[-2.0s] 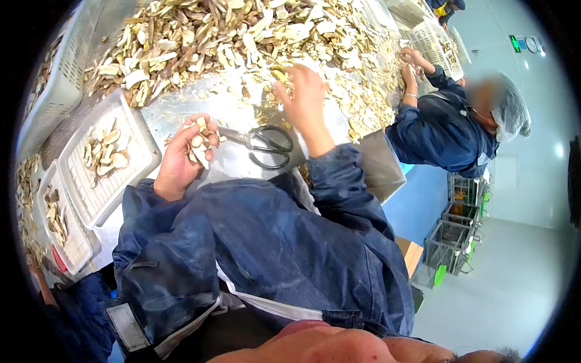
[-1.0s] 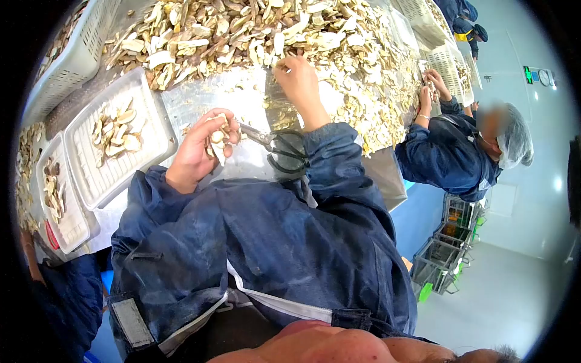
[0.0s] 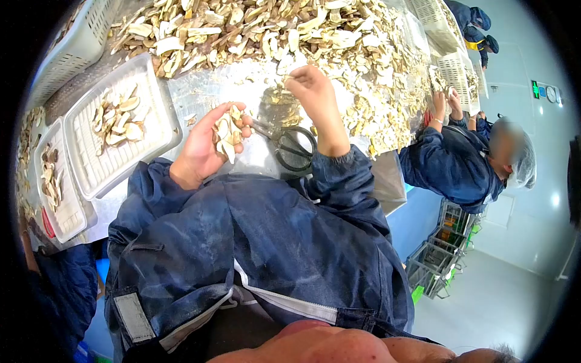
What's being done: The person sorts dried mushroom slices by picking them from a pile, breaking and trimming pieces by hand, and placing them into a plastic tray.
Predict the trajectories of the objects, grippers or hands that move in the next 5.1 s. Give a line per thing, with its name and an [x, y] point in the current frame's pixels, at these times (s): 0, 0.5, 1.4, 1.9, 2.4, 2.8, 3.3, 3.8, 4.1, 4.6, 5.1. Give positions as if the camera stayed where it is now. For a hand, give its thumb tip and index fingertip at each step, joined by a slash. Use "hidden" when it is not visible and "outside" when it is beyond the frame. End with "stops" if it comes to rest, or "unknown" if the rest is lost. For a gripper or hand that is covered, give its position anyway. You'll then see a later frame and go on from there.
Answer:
handful of dried mushroom slices: [228, 131] [228, 133] [227, 132] [228, 132] [229, 136] [234, 140] [233, 150] [124, 114] [121, 117] hidden hidden
handful of dried mushroom slices: hidden hidden hidden hidden hidden hidden hidden hidden hidden [238, 128] [242, 156]
left hand: [220, 104]/[245, 107] [222, 109]/[243, 108] [221, 106]/[241, 108] [220, 103]/[244, 105] [222, 109]/[245, 113] [228, 113]/[252, 118] [233, 125]/[252, 129] [109, 103]/[127, 82] [112, 105]/[99, 87] [230, 106]/[248, 107] [256, 137]/[266, 136]
right hand: [285, 83]/[287, 79] [280, 77]/[289, 77] [264, 72]/[270, 67] [267, 90]/[270, 88] [272, 70]/[277, 64] [255, 115]/[255, 114] [277, 94]/[281, 90] [287, 67]/[293, 65] [277, 110]/[278, 113] [289, 86]/[289, 83] [309, 73]/[310, 66]

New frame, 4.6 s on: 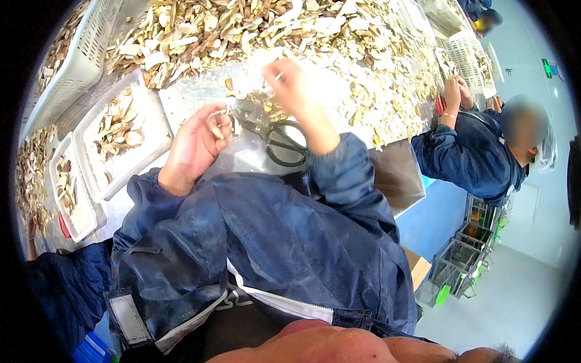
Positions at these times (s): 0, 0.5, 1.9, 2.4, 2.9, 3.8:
handful of dried mushroom slices: [217, 126] [222, 153] [206, 144] [206, 144] [204, 143] [203, 138]
left hand: [206, 106]/[225, 106] [233, 133]/[247, 131] [214, 125]/[223, 120] [213, 125]/[222, 120] [212, 125]/[220, 120] [203, 110]/[217, 113]
right hand: [264, 79]/[266, 76] [290, 64]/[292, 58] [268, 71]/[270, 62] [262, 84]/[258, 76] [247, 92]/[245, 85] [219, 77]/[230, 74]

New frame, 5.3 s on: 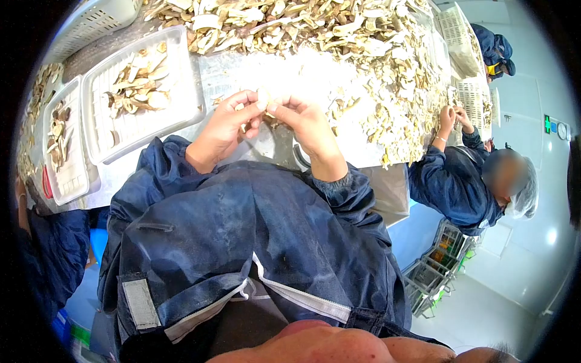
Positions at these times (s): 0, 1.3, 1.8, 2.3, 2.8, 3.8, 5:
left hand: [262, 103]/[265, 103] [239, 87]/[260, 92] [241, 90]/[259, 92] [238, 84]/[266, 88] [245, 95]/[260, 87] [238, 83]/[265, 86] [239, 86]/[269, 97]
right hand: [271, 106]/[270, 109] [279, 38]/[288, 30] [297, 60]/[296, 53] [271, 100]/[275, 82] [293, 55]/[299, 53] [274, 76]/[276, 79] [308, 82]/[311, 82]

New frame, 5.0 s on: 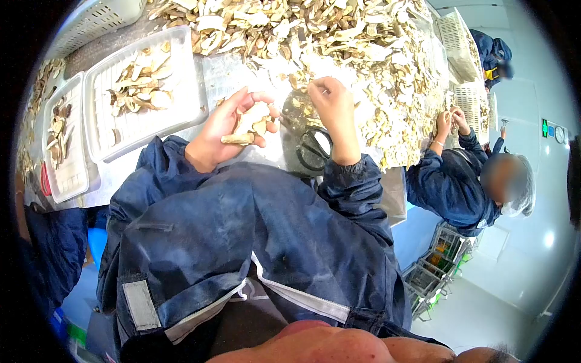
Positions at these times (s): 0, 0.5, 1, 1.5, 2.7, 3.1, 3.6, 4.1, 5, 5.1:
left hand: [243, 88]/[272, 100] [246, 91]/[271, 101] [249, 92]/[270, 102] [252, 95]/[273, 104] [252, 96]/[271, 103] [252, 95]/[271, 105] [251, 94]/[270, 103] [252, 95]/[271, 104] [241, 87]/[269, 99] [241, 87]/[268, 99]
right hand: [310, 86]/[313, 86] [298, 89]/[303, 90] [304, 96]/[310, 95] [291, 81]/[293, 81] [308, 70]/[312, 73] [299, 71]/[308, 72] [295, 65]/[303, 67] [309, 71]/[318, 74] [308, 71]/[310, 60] [308, 71]/[310, 64]

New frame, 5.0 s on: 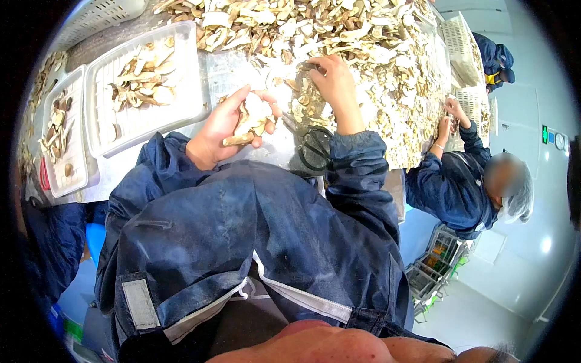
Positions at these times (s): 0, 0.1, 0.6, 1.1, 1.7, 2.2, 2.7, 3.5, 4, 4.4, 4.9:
right hand: [312, 70]/[315, 60] [312, 71]/[315, 64] [298, 86]/[285, 93] [291, 65]/[296, 61] [301, 58]/[307, 55] [293, 65]/[296, 65] [291, 82]/[293, 82] [323, 60]/[331, 55] [312, 67]/[313, 62] [299, 66]/[302, 62] [286, 54]/[293, 48]

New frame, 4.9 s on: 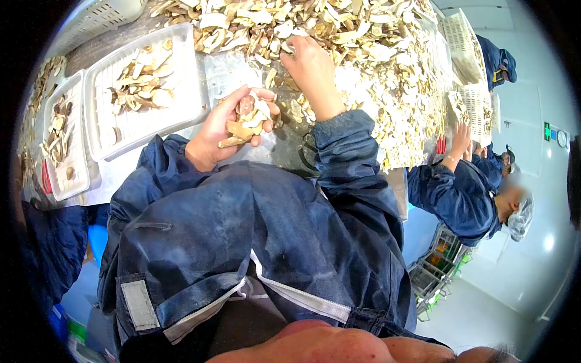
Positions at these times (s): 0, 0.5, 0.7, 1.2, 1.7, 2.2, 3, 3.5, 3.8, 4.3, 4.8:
handful of dried mushroom slices: [248, 120] [249, 120] [249, 120] [249, 120] [248, 118] [248, 118] [211, 115] [131, 88] stops
left hand: [244, 86]/[273, 96] [245, 87]/[273, 94] [244, 87]/[272, 94] [245, 86]/[274, 96] [242, 86]/[270, 93] [240, 83]/[270, 91] [203, 85]/[233, 80] [97, 65]/[98, 51] [116, 72]/[113, 53] [255, 106]/[267, 104] [259, 112]/[270, 111]
right hand: [285, 54]/[292, 47] [288, 54]/[302, 49] [294, 55]/[306, 48] [311, 68]/[310, 64] [283, 96]/[284, 89] [294, 62]/[292, 55] [308, 94]/[310, 91] [304, 97]/[309, 92] [307, 93]/[310, 88] [292, 92]/[302, 88] [294, 87]/[294, 78]

